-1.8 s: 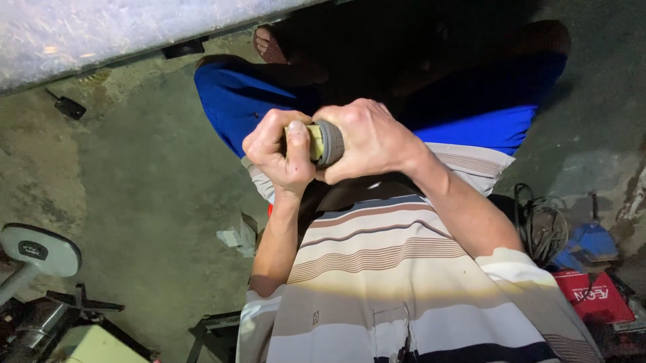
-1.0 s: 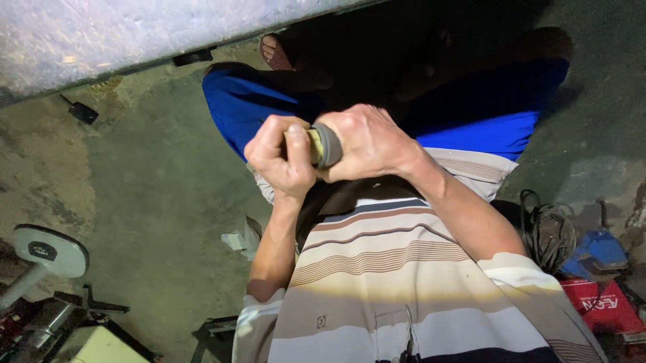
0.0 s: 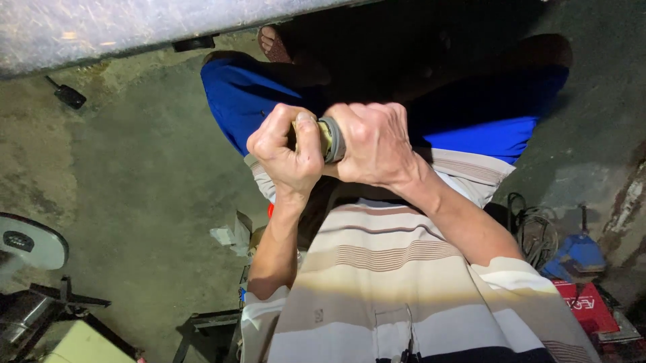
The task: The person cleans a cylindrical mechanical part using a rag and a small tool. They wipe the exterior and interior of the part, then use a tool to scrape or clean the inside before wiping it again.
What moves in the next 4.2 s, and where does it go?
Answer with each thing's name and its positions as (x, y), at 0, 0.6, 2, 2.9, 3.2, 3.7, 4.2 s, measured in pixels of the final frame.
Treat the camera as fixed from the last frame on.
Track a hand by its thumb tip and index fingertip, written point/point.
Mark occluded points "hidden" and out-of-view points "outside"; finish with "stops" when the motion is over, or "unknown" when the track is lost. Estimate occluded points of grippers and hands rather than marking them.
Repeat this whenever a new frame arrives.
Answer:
gray and cream cylindrical drill chuck gearbox: (331, 139) (333, 142) (330, 157) (333, 183) (329, 182) (321, 174) (325, 166)
left hand: (298, 114)/(314, 124) (309, 116)/(320, 130) (298, 129)/(315, 139) (346, 206)/(313, 166) (348, 201)/(314, 167) (341, 182)/(305, 156) (322, 159)/(315, 153)
right hand: (329, 155)/(329, 123) (330, 145)/(322, 118) (329, 173)/(333, 154) (329, 208)/(314, 163) (333, 215)/(312, 173) (311, 194)/(300, 150) (317, 178)/(312, 154)

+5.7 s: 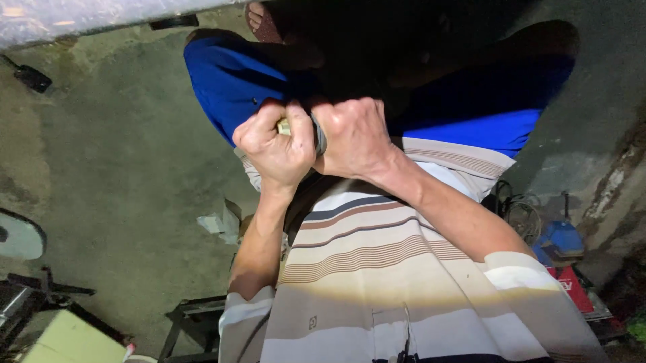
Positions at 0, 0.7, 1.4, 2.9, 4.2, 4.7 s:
gray and cream cylindrical drill chuck gearbox: (315, 135) (324, 122) (320, 120) (350, 122) (375, 154) (385, 116)
dirty gray-beige rag: hidden hidden hidden outside (417, 146) (427, 93)
left hand: (286, 105)/(293, 129) (294, 89)/(293, 120) (308, 73)/(299, 104) (379, 151)/(350, 109) (404, 187)/(377, 136) (367, 130)/(362, 101)
right hand: (306, 144)/(329, 131) (310, 134)/(333, 129) (321, 128)/(336, 116) outside (396, 136)/(389, 125) (420, 81)/(408, 93)

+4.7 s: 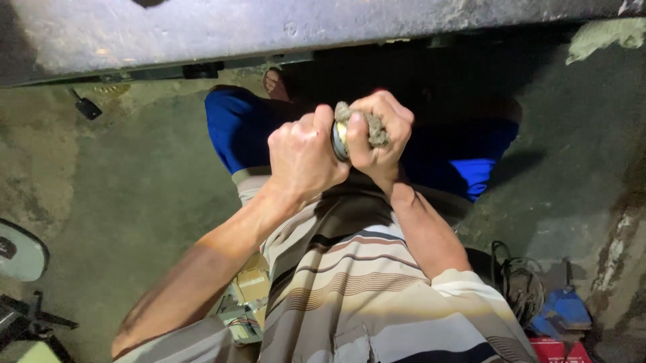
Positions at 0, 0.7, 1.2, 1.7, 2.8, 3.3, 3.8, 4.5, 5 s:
gray and cream cylindrical drill chuck gearbox: (339, 141) (323, 181) (327, 152) (322, 158) (308, 150) (322, 155) (321, 159) (332, 171) (323, 170)
dirty gray-beige rag: (367, 125) (351, 172) (357, 130) (352, 147) (351, 125) (351, 138) (355, 140) (367, 150) (365, 150)
left hand: (332, 156)/(326, 132) (338, 218)/(331, 194) (324, 175)/(313, 134) (329, 177)/(313, 150) (321, 184)/(314, 155) (309, 172)/(306, 138) (333, 193)/(310, 137) (342, 195)/(325, 145) (333, 190)/(315, 149)
right hand: (354, 112)/(349, 121) (328, 168)/(322, 162) (340, 121)/(340, 123) (330, 137)/(336, 140) (378, 121)/(347, 89) (333, 129)/(332, 130) (340, 135)/(334, 135) (359, 147)/(349, 141) (354, 143)/(346, 136)

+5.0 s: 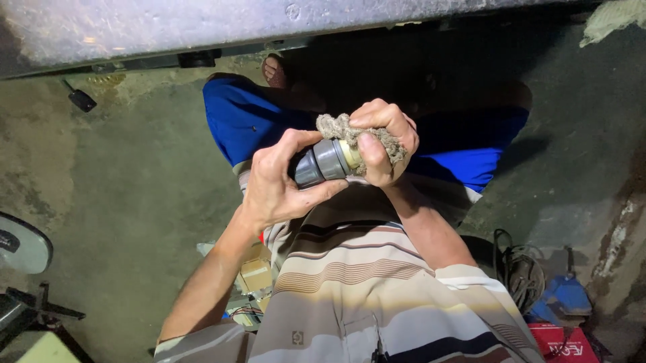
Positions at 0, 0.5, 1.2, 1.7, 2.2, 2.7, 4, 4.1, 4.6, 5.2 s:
dirty gray-beige rag: (373, 141) (375, 142) (372, 143) (365, 144) (365, 140) (353, 134) (364, 143) stops
right hand: (362, 134)/(353, 126) (360, 134)/(352, 128) (361, 137)/(352, 131) (356, 144)/(347, 135) (359, 140)/(347, 128) (380, 154)/(342, 118) (356, 144)/(344, 136) (355, 144)/(345, 137) (359, 143)/(348, 136) (378, 141)/(342, 127)

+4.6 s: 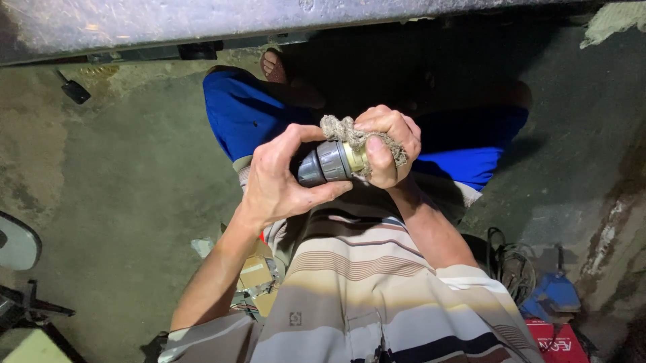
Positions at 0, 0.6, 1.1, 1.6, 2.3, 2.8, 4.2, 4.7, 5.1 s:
gray and cream cylindrical drill chuck gearbox: (332, 161) (329, 158) (325, 153) (314, 154) (300, 147) (294, 153) (286, 153) stops
dirty gray-beige rag: (373, 140) (372, 137) (394, 115) (378, 120) (363, 123) (360, 128) (347, 139) (342, 135) (342, 136)
left hand: (344, 184)/(326, 138) (339, 181)/(322, 141) (331, 179)/(325, 142) (307, 160)/(322, 154) (302, 166)/(300, 141) (311, 171)/(279, 136) (275, 163)/(293, 152) (253, 133)/(305, 155) (256, 141)/(304, 162)
right hand: (368, 140)/(356, 133) (388, 138)/(350, 124) (453, 91)/(397, 84) (421, 97)/(367, 106) (402, 87)/(345, 134) (385, 96)/(351, 116) (321, 154)/(313, 118) (315, 147)/(314, 121) (315, 149)/(316, 125)

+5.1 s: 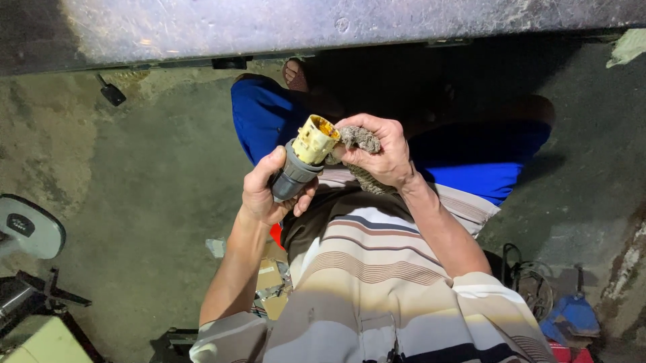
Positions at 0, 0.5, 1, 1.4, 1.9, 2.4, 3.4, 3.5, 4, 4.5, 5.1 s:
gray and cream cylindrical drill chuck gearbox: (304, 159) (305, 168) (313, 172) (312, 168) (308, 157) (299, 158) (312, 155) (316, 158) (334, 169) (341, 170) (345, 177)
dirty gray-beige rag: (360, 144) (360, 147) (365, 154) (367, 152) (366, 145) (364, 140) (376, 130) (349, 146) (369, 147) (377, 152) (380, 155)
left hand: (277, 145)/(323, 167) (281, 149)/(322, 190) (293, 154)/(336, 181) (298, 168)/(327, 166) (297, 174)/(316, 147) (276, 166)/(315, 153) (316, 166)/(302, 138) (322, 167)/(308, 137) (349, 191)/(332, 145) (355, 195)/(346, 158) (358, 195)/(344, 151)
right hand: (334, 155)/(336, 132) (334, 166)/(327, 127) (343, 174)/(326, 133) (348, 167)/(329, 130) (349, 153)/(328, 116) (343, 140)/(341, 120) (388, 130)/(371, 93) (399, 130)/(337, 94) (356, 153)/(343, 135) (369, 158)/(357, 145) (375, 161)/(360, 149)

